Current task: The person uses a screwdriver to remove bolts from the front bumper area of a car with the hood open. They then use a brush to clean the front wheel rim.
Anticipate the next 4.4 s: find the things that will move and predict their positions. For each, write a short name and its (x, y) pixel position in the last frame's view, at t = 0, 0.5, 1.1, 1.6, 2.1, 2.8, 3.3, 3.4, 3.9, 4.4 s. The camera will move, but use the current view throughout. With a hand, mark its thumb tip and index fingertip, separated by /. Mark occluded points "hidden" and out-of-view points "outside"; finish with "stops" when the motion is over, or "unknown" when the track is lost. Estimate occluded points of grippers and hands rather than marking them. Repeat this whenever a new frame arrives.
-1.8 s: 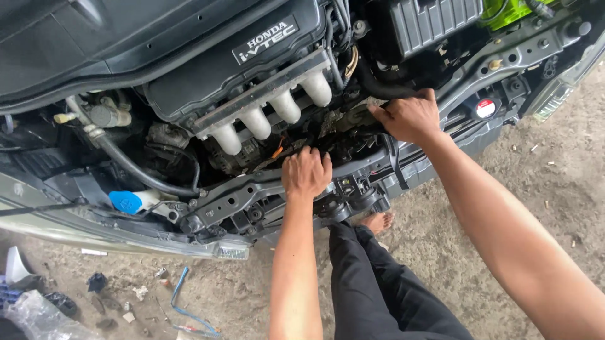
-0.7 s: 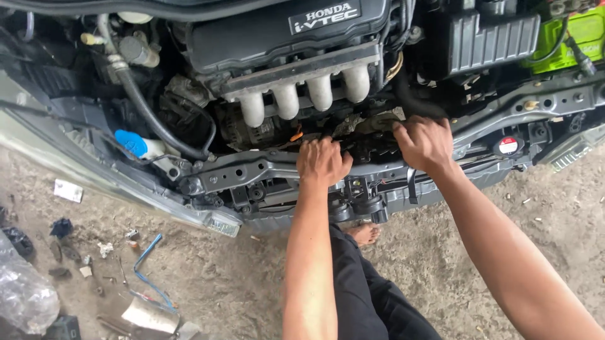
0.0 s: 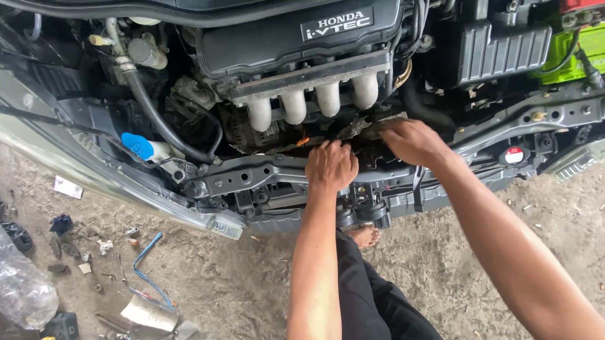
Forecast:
left hand: (351, 156)/(346, 158) (346, 157)/(343, 150) (344, 156)/(344, 148) (354, 157)/(345, 154) (297, 158)/(287, 157) (223, 146)/(216, 157) (217, 157)/(208, 167) (210, 158)/(203, 159) (147, 151)/(145, 133) (147, 151)/(146, 129)
right hand: (383, 133)/(381, 137) (352, 143)/(352, 142) (357, 133)/(367, 131) (370, 146)/(381, 150) (377, 148)/(380, 142) (381, 144)/(383, 136) (351, 134)/(343, 132) (299, 155)/(294, 146) (209, 143)/(220, 138) (220, 124)/(235, 131)

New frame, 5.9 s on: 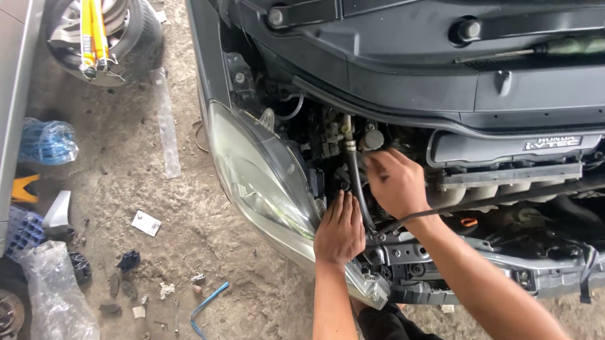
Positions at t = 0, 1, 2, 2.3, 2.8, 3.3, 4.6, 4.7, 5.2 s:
left hand: (361, 217)/(356, 198) (361, 220)/(353, 199) (359, 220)/(353, 203) (359, 220)/(353, 204) (357, 220)/(351, 205) (354, 221)/(351, 205) (513, 288)/(500, 281) (495, 279)/(487, 278) (491, 275)/(482, 272)
right hand: (368, 159)/(366, 157) (320, 119)/(307, 115) (327, 130)/(312, 123) (334, 134)/(313, 124) (334, 133)/(310, 123) (331, 144)/(319, 137) (529, 288)/(527, 286) (531, 283)/(528, 283) (518, 279)/(513, 281)

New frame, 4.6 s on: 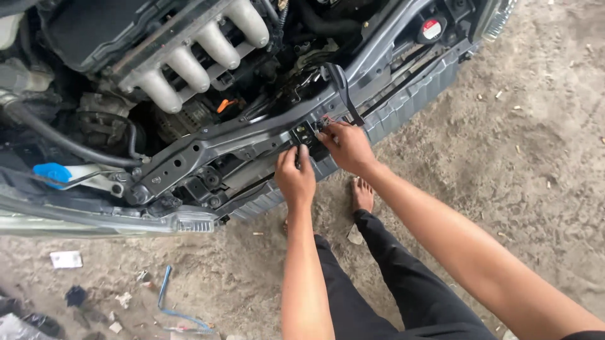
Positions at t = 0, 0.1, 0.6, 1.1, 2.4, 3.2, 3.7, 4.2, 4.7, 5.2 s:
left hand: (302, 146)/(297, 145) (288, 146)/(292, 147) (292, 143)/(290, 144) (289, 146)/(291, 149) (273, 155)/(275, 162) (278, 91)/(276, 83) (281, 96)/(281, 83) stops
right hand: (319, 137)/(323, 135) (318, 131)/(323, 131) (316, 132)/(319, 137) (317, 130)/(317, 131) (315, 126)/(326, 120) (333, 126)/(331, 115) (340, 112)/(343, 107) (364, 101)/(368, 107) (333, 115)/(340, 121) (366, 92)/(373, 95)

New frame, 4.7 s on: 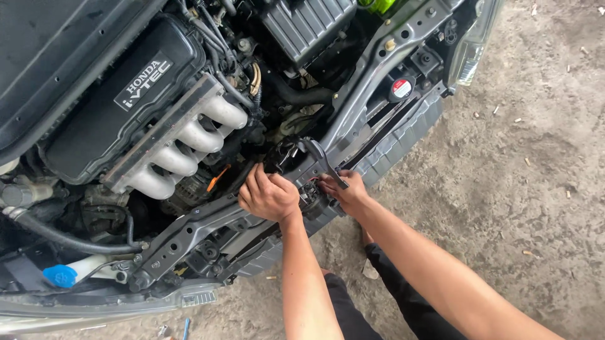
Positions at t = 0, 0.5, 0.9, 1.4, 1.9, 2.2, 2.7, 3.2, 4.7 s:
left hand: (263, 177)/(263, 165) (262, 178)/(262, 164) (262, 178)/(263, 164) (264, 178)/(262, 165) (262, 179)/(260, 166) (263, 178)/(260, 166) (264, 178)/(260, 166) (263, 179)/(260, 166) (307, 209)/(280, 166)
right hand: (321, 173)/(330, 176) (350, 149)/(358, 150) (398, 107)/(396, 115) (404, 100)/(404, 100) (409, 94)/(408, 97) (414, 90)/(410, 96) (408, 92)/(408, 96) (384, 106)/(388, 111) (346, 154)/(348, 155)

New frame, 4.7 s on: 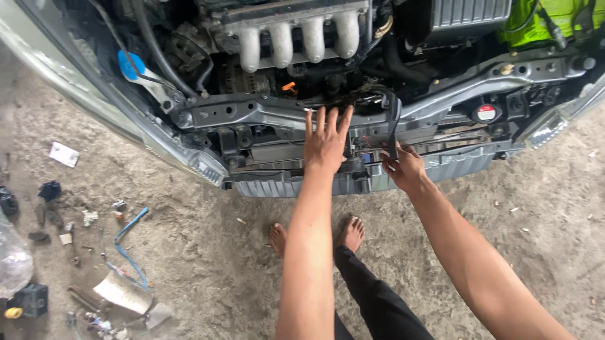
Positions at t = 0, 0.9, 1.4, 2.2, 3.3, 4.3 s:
right hand: (396, 143)/(395, 146) (369, 143)/(370, 151) (364, 141)/(361, 153) (354, 144)/(357, 148) (350, 152)/(357, 148) (410, 198)/(411, 197)

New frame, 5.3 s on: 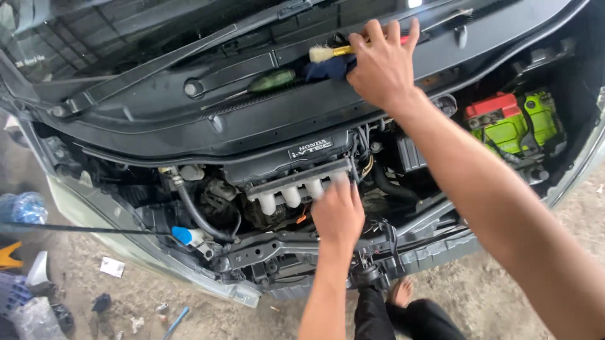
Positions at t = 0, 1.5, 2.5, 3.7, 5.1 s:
yellow brush with dark blue cloth: (348, 57) (348, 167) (408, 192) outside outside
metal wrench: (433, 25) (433, 33) (425, 157) outside outside
left hand: (353, 185)/(342, 177) (318, 147)/(332, 153) (407, 158)/(369, 160) outside outside
right hand: (358, 69)/(356, 40) (395, 49)/(402, 43) (393, 177)/(397, 169) outside outside

